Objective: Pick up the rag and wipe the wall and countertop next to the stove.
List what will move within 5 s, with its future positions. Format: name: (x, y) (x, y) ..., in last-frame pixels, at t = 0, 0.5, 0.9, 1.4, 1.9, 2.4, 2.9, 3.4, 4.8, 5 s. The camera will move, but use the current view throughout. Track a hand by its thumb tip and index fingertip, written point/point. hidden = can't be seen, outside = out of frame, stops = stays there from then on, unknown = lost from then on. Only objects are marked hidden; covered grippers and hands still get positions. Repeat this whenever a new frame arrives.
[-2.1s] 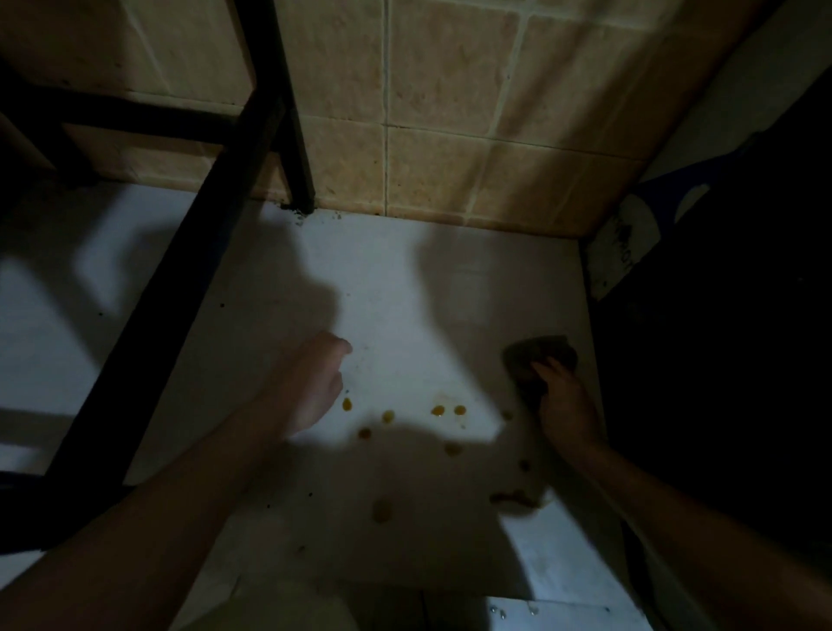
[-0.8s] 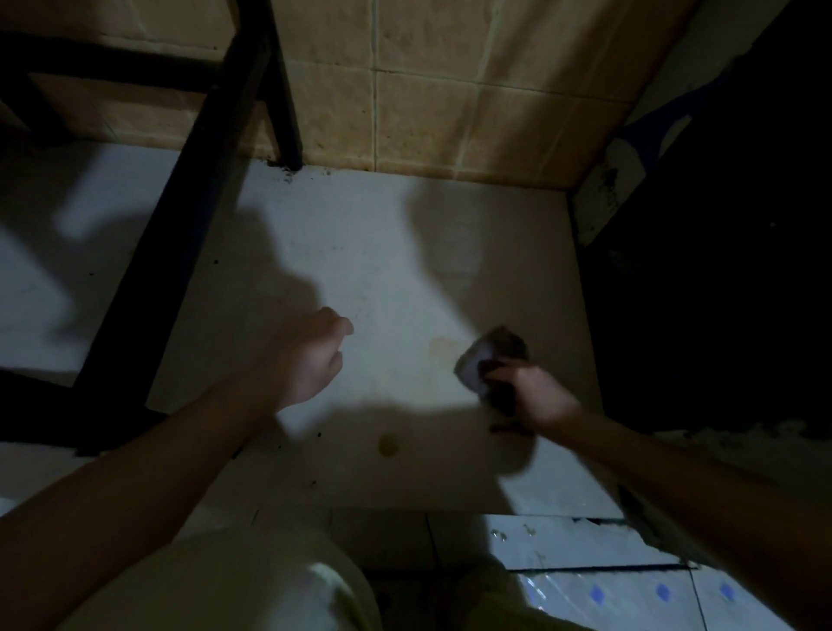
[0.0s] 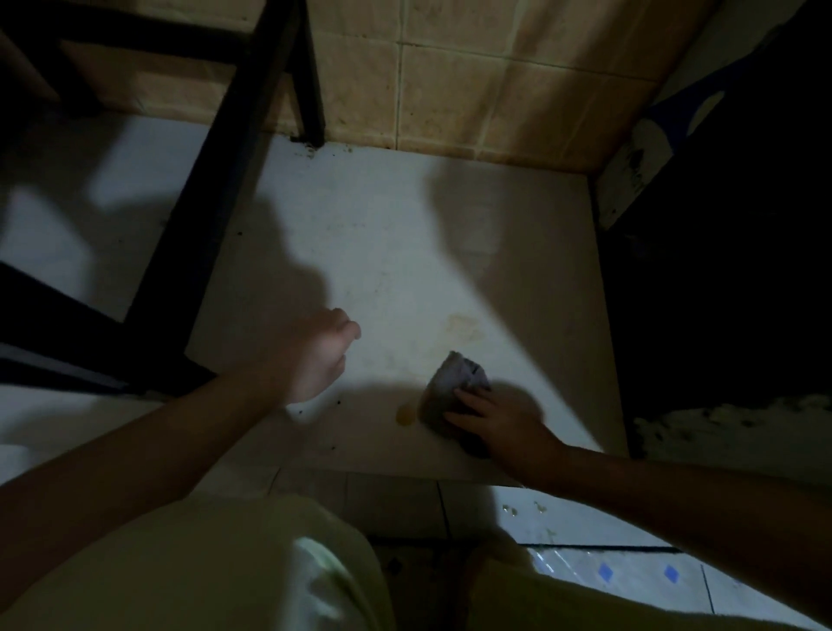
grey cleaning rag: (454, 394) (399, 386) (556, 339) (423, 382) (449, 330) (538, 346) (418, 377) (459, 381) (501, 246) (521, 224)
left hand: (336, 347)/(349, 334) (328, 353)/(340, 340) (355, 339)/(365, 326) (350, 337)/(361, 319) (360, 336)/(374, 312) (363, 333)/(373, 317) (352, 331)/(363, 305) (370, 337)/(382, 313) (393, 289)/(403, 271) (387, 285)/(396, 266)
right hand: (468, 437)/(441, 407) (417, 428)/(387, 401) (557, 362)/(540, 334) (433, 433)/(405, 401) (454, 351)/(440, 324) (556, 379)/(523, 340) (431, 417)/(399, 390) (474, 416)/(447, 392) (518, 264)/(499, 235) (524, 240)/(520, 213)

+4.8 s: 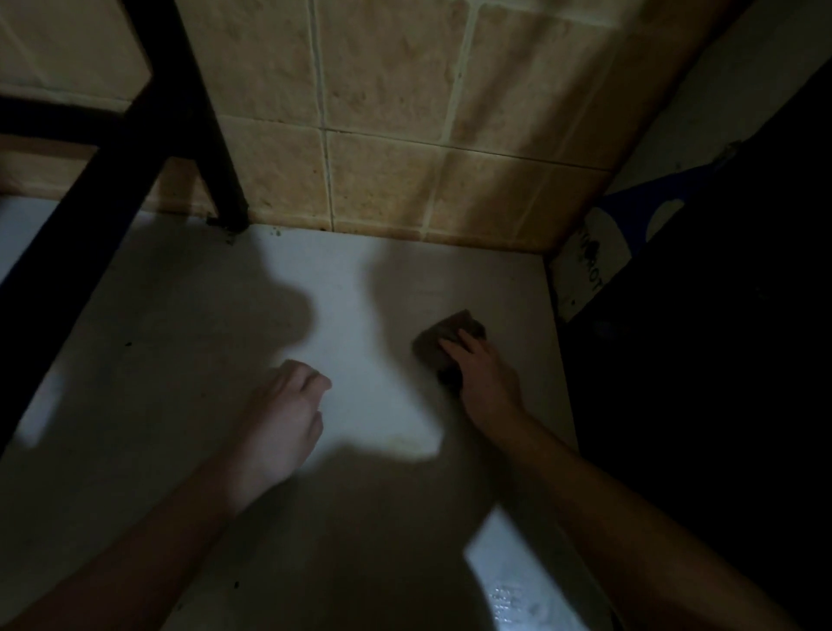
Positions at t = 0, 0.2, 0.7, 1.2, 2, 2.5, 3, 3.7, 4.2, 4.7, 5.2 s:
grey cleaning rag: (449, 343) (471, 316) (362, 321) (451, 395) (466, 571) outside outside hidden hidden hidden hidden
left hand: (314, 415)/(328, 389) (307, 408)/(321, 380) (288, 401)/(299, 372) (344, 398)/(354, 368) (279, 566)/(295, 507) outside unknown
right hand: (469, 365)/(446, 330) (475, 335)/(470, 303) (368, 350)/(351, 322) (463, 425)/(438, 389) (479, 629)/(451, 567) outside outside unknown

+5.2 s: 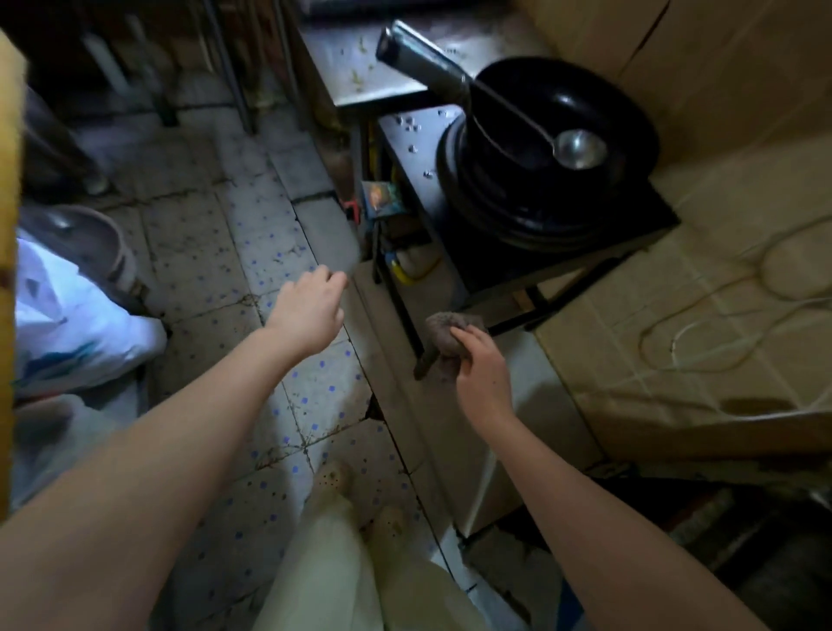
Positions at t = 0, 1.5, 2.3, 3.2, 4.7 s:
grey cleaning rag: (451, 337) (456, 235) (454, 238) (446, 221) (405, 163)
left hand: (338, 302)/(339, 285) (363, 195)/(372, 187) (376, 194)/(384, 185) (354, 170)/(357, 164) (366, 62)/(383, 61)
right hand: (466, 354)/(455, 326) (457, 254)/(455, 231) (443, 261)/(449, 232) (443, 241)/(443, 218) (401, 175)/(414, 169)

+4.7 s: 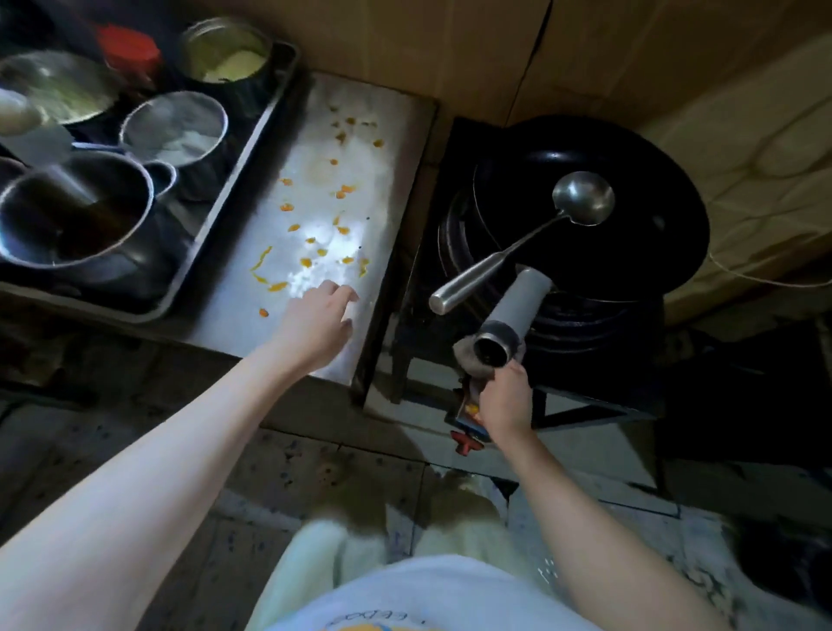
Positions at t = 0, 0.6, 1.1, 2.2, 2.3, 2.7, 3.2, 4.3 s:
grey cleaning rag: (476, 359) (419, 315) (426, 320) (419, 319) (416, 315) (353, 327) (306, 322) (302, 284)
left hand: (347, 316)/(351, 292) (311, 290)/(325, 271) (322, 280)/(336, 263) (280, 304)/(288, 285) (267, 316)/(274, 296) (225, 359)/(235, 339) (194, 371)/(200, 349) (209, 339)/(219, 320)
right hand: (501, 380)/(488, 355) (418, 342)/(418, 305) (432, 350)/(427, 312) (425, 357)/(415, 314) (422, 348)/(412, 308) (377, 354)/(349, 319) (328, 353)/(292, 322) (320, 306)/(296, 277)

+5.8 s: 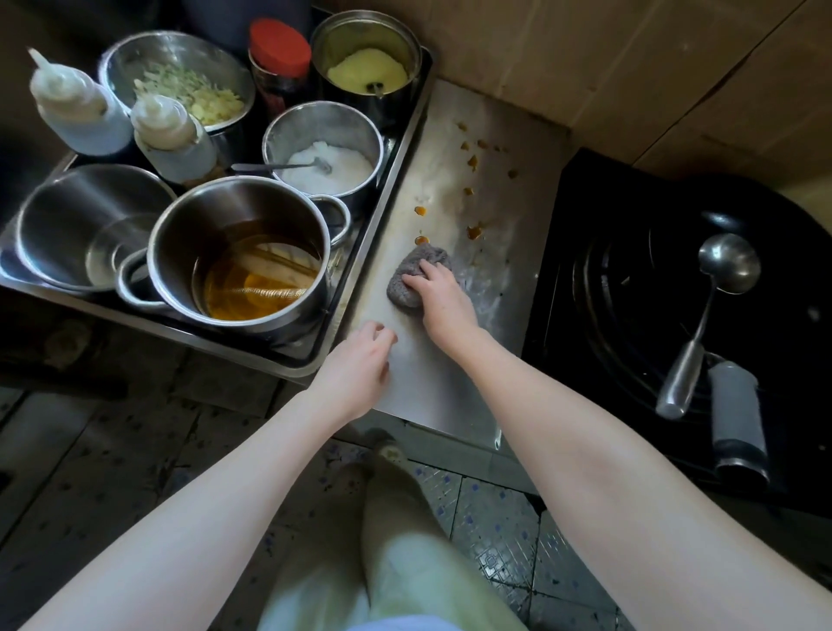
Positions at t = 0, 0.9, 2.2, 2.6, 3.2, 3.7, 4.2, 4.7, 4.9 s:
grey cleaning rag: (416, 277) (425, 240) (446, 202) (457, 147) (485, 154) (444, 143) (504, 146) (442, 164) (446, 149)
left hand: (383, 358)/(391, 336) (410, 303)/(411, 288) (419, 246)/(418, 231) (425, 227)/(422, 208) (427, 231)/(425, 214) (428, 229)/(426, 208) (419, 237)/(417, 220) (425, 254)/(424, 236) (418, 254)/(418, 236)
right hand: (427, 294)/(407, 269) (430, 262)/(416, 242) (464, 225)/(443, 205) (476, 166)/(457, 142) (500, 180)/(494, 147) (469, 169)/(443, 142) (517, 165)/(514, 138) (466, 188)/(439, 166) (467, 170)/(442, 152)

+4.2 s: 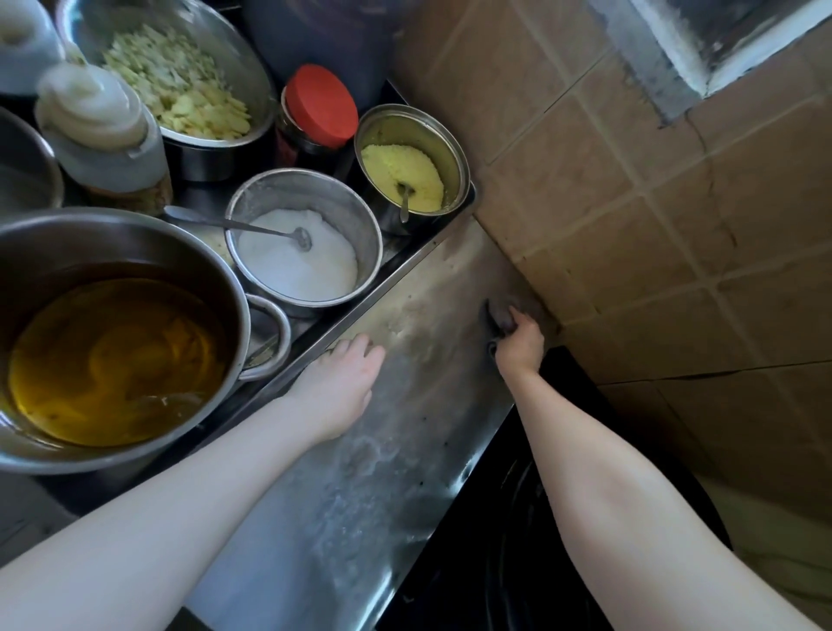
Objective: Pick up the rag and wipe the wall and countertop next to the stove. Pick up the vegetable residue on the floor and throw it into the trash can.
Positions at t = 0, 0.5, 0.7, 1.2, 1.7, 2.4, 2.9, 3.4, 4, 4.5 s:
grey cleaning rag: (501, 319) (432, 309) (444, 296) (467, 316) (359, 403) (274, 575) outside outside hidden hidden
left hand: (366, 377)/(375, 353) (363, 399)/(373, 375) (356, 396)/(367, 372) (330, 417)/(344, 388) (258, 493)/(288, 457) (200, 579)/(242, 537) outside/(322, 613) outside outside outside
right hand: (502, 338)/(511, 309) (443, 337)/(429, 299) (454, 319)/(439, 287) (473, 341)/(478, 306) (363, 440)/(360, 384) (289, 601)/(285, 525) outside outside outside outside

